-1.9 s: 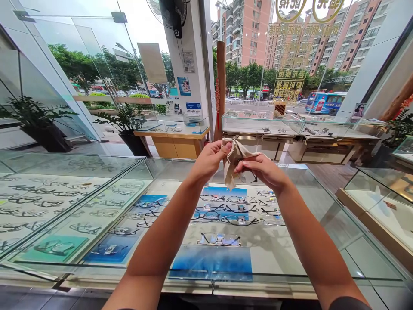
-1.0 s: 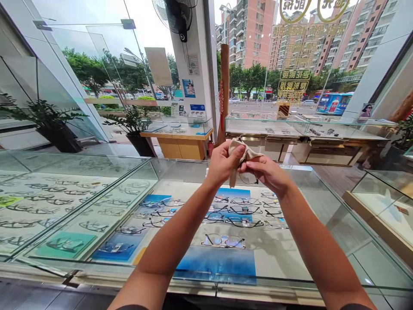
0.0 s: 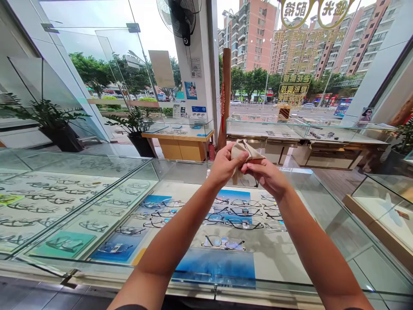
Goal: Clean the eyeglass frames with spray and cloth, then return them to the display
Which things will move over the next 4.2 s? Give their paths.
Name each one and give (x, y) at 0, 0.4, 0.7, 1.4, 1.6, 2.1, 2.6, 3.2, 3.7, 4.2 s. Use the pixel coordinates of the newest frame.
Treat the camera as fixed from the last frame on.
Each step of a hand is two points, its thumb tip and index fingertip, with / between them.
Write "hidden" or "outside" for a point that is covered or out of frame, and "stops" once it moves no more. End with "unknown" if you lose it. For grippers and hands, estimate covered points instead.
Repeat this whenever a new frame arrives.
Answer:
thin metal-rimmed eyeglasses: (246, 168) (252, 154) (263, 144) (255, 155) (256, 155) (251, 159) (252, 153) (251, 156) (249, 156) (248, 157)
beige cleaning cloth: (242, 155) (241, 156) (243, 160) (247, 178) (249, 176) (244, 172) (247, 165) (245, 169) stops
left hand: (250, 153)/(246, 151) (234, 138)/(239, 147) (236, 141)/(243, 150) (252, 152)/(258, 163) (256, 159)/(256, 168) (253, 152)/(255, 156) (257, 156)/(257, 151) (252, 151)/(254, 155) stops
right hand: (247, 164)/(243, 169) (253, 159)/(247, 163) (266, 149)/(260, 150) (257, 151)/(250, 152) (258, 150)/(251, 151) (254, 152)/(245, 150) (255, 144)/(245, 145) (254, 149)/(244, 147) stops

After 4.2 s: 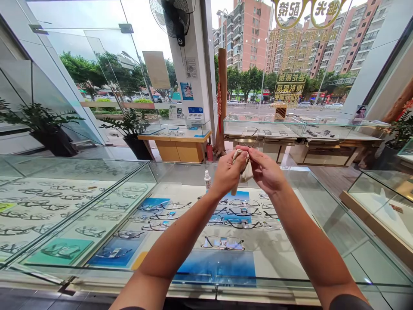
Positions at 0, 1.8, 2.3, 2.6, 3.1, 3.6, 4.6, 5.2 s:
thin metal-rimmed eyeglasses: (245, 158) (262, 145) (254, 147) (251, 152) (261, 163) (261, 159) (243, 141) (246, 139)
beige cleaning cloth: (242, 169) (239, 186) stops
left hand: (247, 152)/(249, 157) (268, 279)/(232, 308) unknown
right hand: (248, 149)/(240, 147) (262, 143)/(258, 144) (255, 147)/(251, 147) (254, 150)/(249, 153) (263, 162)/(262, 174) (268, 154)/(265, 157) (259, 150)/(265, 136) (260, 149)/(271, 135)

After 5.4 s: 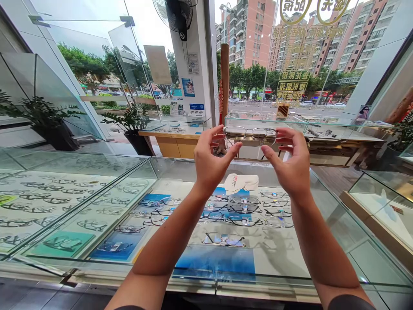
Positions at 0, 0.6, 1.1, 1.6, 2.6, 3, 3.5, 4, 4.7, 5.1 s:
thin metal-rimmed eyeglasses: (250, 135) (247, 136) (243, 136) (246, 136) (244, 137) (246, 139) (247, 140) (249, 140) (254, 144) (251, 170)
left hand: (240, 144)/(225, 127) (240, 144)/(222, 128) (241, 145)/(220, 127) (239, 144)/(221, 127) (241, 145)/(221, 127) (244, 150)/(222, 127) (244, 151)/(221, 127) (242, 153)/(222, 128) (244, 153)/(232, 134) (243, 175)/(239, 145)
right hand: (264, 146)/(275, 131) (260, 149)/(273, 132) (258, 149)/(267, 133) (260, 149)/(271, 131) (272, 138)/(269, 136) (276, 137)/(274, 137) (276, 137)/(274, 139) (282, 138)/(279, 140) (281, 141)/(281, 140) (255, 163)/(255, 164)

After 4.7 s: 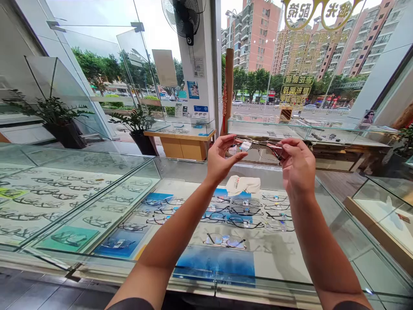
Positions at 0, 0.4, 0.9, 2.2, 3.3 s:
thin metal-rimmed eyeglasses: (258, 147) (255, 172) (207, 190) (186, 182) (184, 182)
left hand: (248, 156)/(236, 136) (247, 177)/(243, 147) (185, 197)/(192, 199) (182, 186)/(181, 185) (202, 251)/(200, 251)
right hand: (285, 145)/(284, 143) (258, 165)/(258, 166) (219, 191)/(222, 196) (295, 247)/(291, 242) (301, 246)/(295, 245)

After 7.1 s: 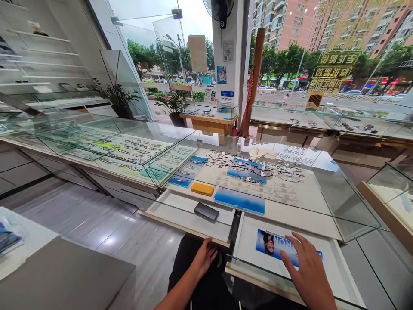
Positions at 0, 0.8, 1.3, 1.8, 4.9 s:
white display drawer with glass front: (190, 217) (187, 222) (185, 222) (184, 227) (182, 224)
light thin-framed eyeglasses: (291, 179) (291, 179) (291, 171) (290, 169) (282, 180)
left hand: (211, 238)/(212, 239) (222, 277)/(220, 271) (228, 291)/(227, 259) (228, 271)/(227, 272) unknown
right hand: (283, 251)/(284, 238) (305, 258)/(296, 243) (293, 166)/(293, 168) (287, 164)/(287, 160) (277, 178)/(277, 174)

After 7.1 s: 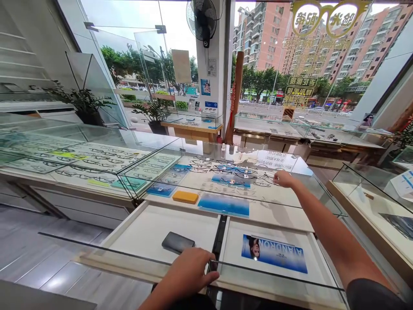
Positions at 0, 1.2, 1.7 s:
dark thin-framed eyeglasses: (270, 179) (263, 198) hidden
right hand: (272, 182)/(272, 178) (266, 202)/(266, 197) unknown

